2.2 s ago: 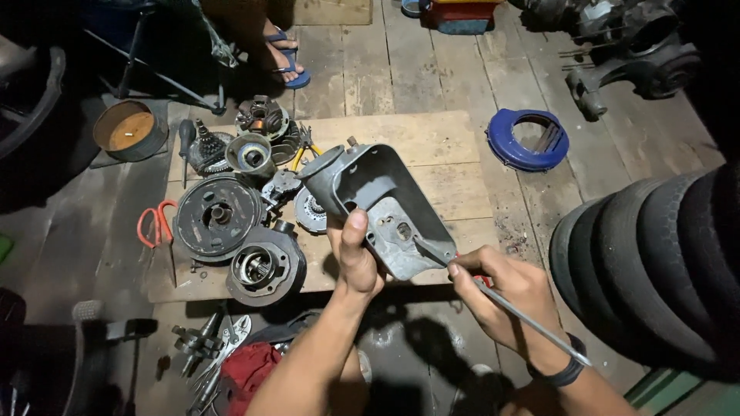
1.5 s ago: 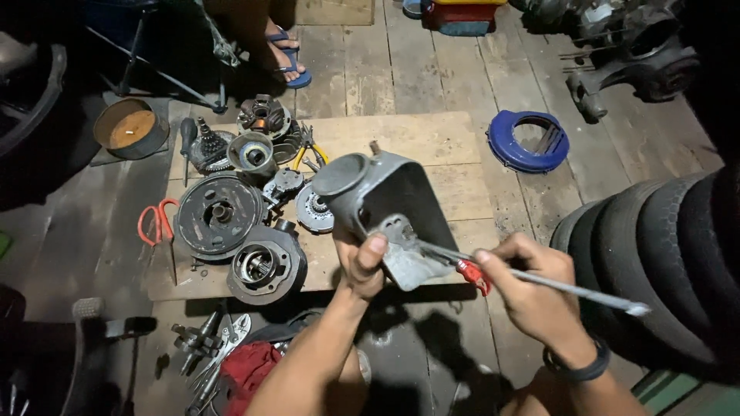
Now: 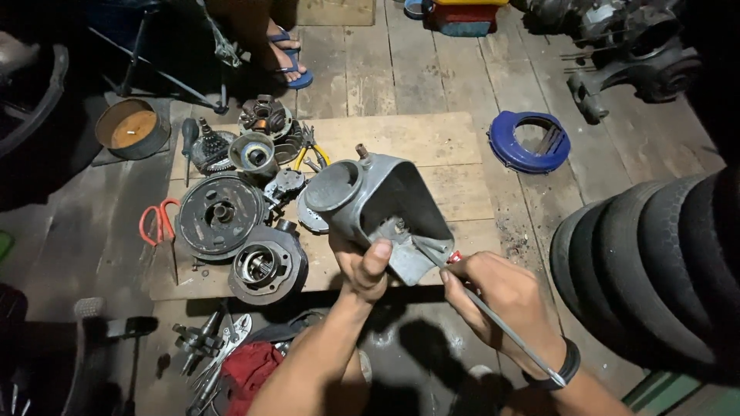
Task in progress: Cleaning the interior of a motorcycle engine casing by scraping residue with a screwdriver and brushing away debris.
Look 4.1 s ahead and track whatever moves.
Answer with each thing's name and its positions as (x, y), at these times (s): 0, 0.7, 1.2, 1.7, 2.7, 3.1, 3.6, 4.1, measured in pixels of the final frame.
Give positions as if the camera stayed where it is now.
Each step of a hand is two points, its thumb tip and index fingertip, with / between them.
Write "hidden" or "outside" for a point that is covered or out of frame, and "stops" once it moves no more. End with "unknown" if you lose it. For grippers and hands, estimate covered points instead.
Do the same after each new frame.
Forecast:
long metal screwdriver shaft: (490, 314) (502, 293) (494, 300) (483, 310) (500, 298) (503, 301) (502, 303) (486, 317)
left hand: (385, 243)/(348, 204) (371, 246)/(340, 212) (375, 243)/(346, 216) (383, 248)/(348, 211) (356, 229)/(383, 201) (358, 228)/(370, 192) (363, 229)/(373, 199) (372, 228)/(354, 182)
right hand: (446, 276)/(456, 279) (455, 262)/(459, 269) (449, 263)/(461, 272) (439, 276)/(445, 275) (449, 277)/(448, 273) (452, 279)/(452, 279) (447, 280)/(450, 282) (434, 288)/(438, 287)

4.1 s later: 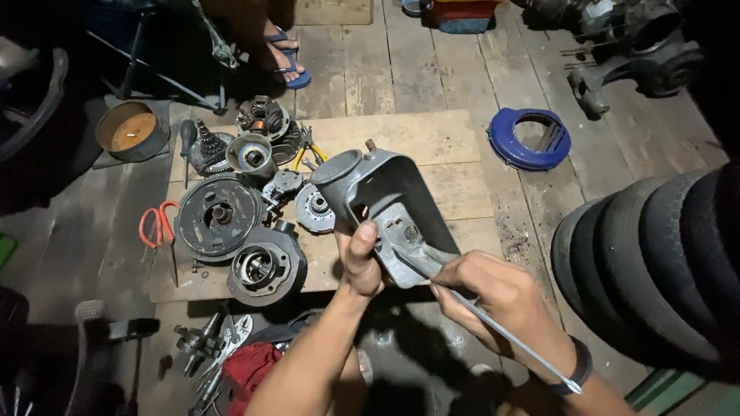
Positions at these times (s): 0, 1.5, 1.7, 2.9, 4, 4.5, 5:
long metal screwdriver shaft: (486, 319) (492, 317) (494, 312) (509, 293) (508, 297) stops
left hand: (372, 229)/(354, 183) (372, 228)/(358, 177) (373, 227)/(365, 180) (372, 228)/(369, 179) (371, 228)/(368, 179) (372, 222)/(376, 177) (371, 221)/(379, 183)
right hand: (433, 289)/(438, 288) (437, 285)/(436, 281) (439, 284)/(439, 280) (448, 274)/(449, 270) stops

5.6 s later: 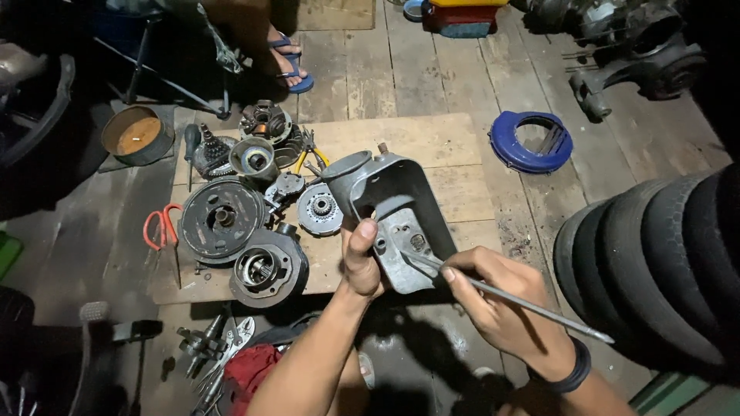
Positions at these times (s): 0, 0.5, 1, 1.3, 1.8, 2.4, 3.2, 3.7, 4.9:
grey metal engine casing: (391, 220) (394, 220) (395, 220) (395, 221) (396, 221) (390, 220) (393, 212) (450, 212) (436, 220)
long metal screwdriver shaft: (506, 297) (503, 300) (501, 299) (504, 293) (505, 295) (498, 303) (603, 297) (660, 290) (707, 323)
left hand: (371, 225)/(375, 183) (373, 224)/(376, 179) (374, 225)/(377, 177) (374, 224)/(385, 188) (374, 226)/(381, 186) (371, 227)/(381, 182) (375, 216)/(382, 179) (473, 244)/(450, 177) (430, 200)/(427, 173)
right hand: (449, 272)/(450, 270) (446, 273)/(449, 276) (444, 270)/(448, 277) (445, 274)/(446, 271) (445, 277)/(446, 270) (441, 280)/(442, 279) (575, 279)/(568, 275) (660, 276)/(649, 271) (670, 287)/(670, 277)

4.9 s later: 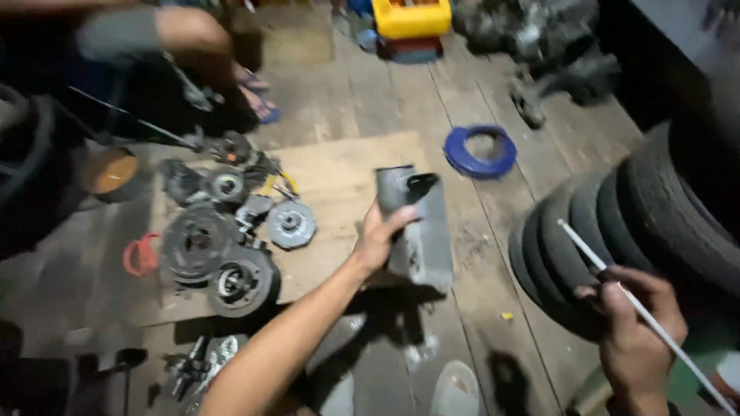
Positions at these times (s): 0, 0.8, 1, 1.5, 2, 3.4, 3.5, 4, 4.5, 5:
grey metal engine casing: (416, 228) (406, 284) (408, 290) (405, 302) (410, 293) (428, 261) (432, 265) (417, 291) (398, 285) (383, 285)
long metal screwdriver shaft: (642, 312) (563, 317) (565, 314) (561, 307) (523, 314) (497, 288) (495, 293) (490, 296) (454, 318) (474, 317)
left hand: (410, 210)/(409, 186) (368, 246)/(411, 251) (370, 252)/(405, 255) (371, 264)/(423, 269) (365, 259)/(422, 253) (414, 294)/(408, 230) (416, 299)/(415, 233) (429, 313)/(392, 246) (413, 320)/(380, 246) (416, 328)/(385, 289)
right hand: (612, 282)/(613, 274) (521, 288)/(516, 278) (524, 288)/(518, 280) (526, 279)/(520, 270) (492, 291)/(479, 283) (471, 275)/(462, 256) (463, 290)/(466, 254) (455, 293)/(459, 258) (423, 315)/(423, 291) (450, 312)/(448, 292)

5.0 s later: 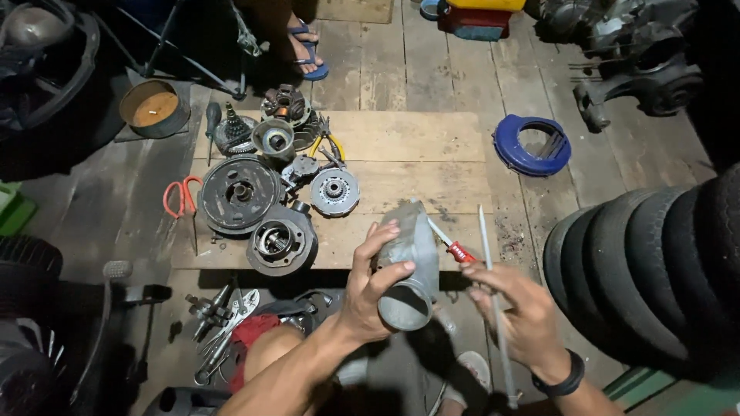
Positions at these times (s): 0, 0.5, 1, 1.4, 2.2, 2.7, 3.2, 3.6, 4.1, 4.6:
grey metal engine casing: (407, 263) (396, 265) (415, 277) (433, 294) (441, 311) stops
long metal screwdriver shaft: (496, 304) (550, 288) (546, 286) (571, 308) (592, 314) (596, 317) (596, 315) (593, 316) (590, 310) (588, 308)
left hand: (436, 309)/(410, 268) (424, 292)/(375, 224) (443, 318)/(406, 234) (448, 334)/(433, 253) (451, 359)/(448, 268) stops
right hand: (471, 297)/(470, 277) (516, 260)/(504, 244) (546, 274)/(500, 244) (534, 286)/(520, 275) (517, 289)/(499, 291) (518, 290)/(498, 291) (519, 291)/(500, 297) (513, 291)/(499, 295) stops

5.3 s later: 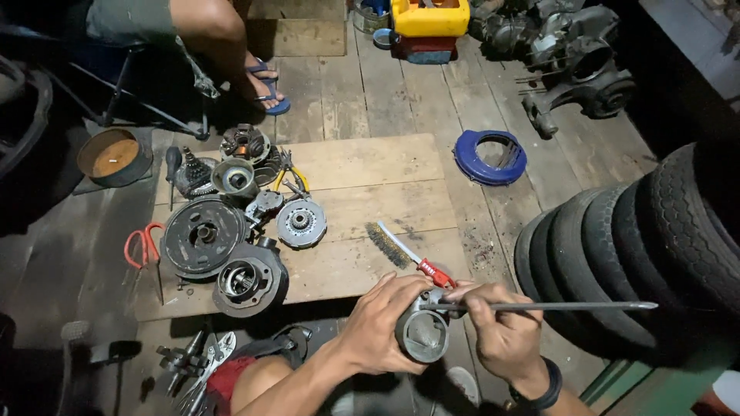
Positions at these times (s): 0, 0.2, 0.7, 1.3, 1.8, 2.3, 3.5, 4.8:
grey metal engine casing: (423, 326) (422, 325) (418, 323) (418, 326) (422, 329) (425, 331) (412, 318) (403, 304)
long metal screwdriver shaft: (540, 306) (539, 302) (531, 303) (532, 295) (529, 291) (529, 286) (571, 281) (499, 264)
left hand: (433, 363)/(428, 285) (431, 361)/(426, 283) (428, 362)/(423, 282) (426, 367)/(424, 284) (429, 369)/(428, 288) (432, 368)/(430, 290) (429, 359)/(409, 280) (424, 344)/(397, 280)
right hand: (475, 296)/(457, 299) (474, 290)/(457, 293) (467, 292)/(450, 296) (469, 287)/(454, 293) (470, 286)/(453, 290) (472, 283)/(451, 288) (521, 271)/(504, 275) (497, 254)/(494, 243)

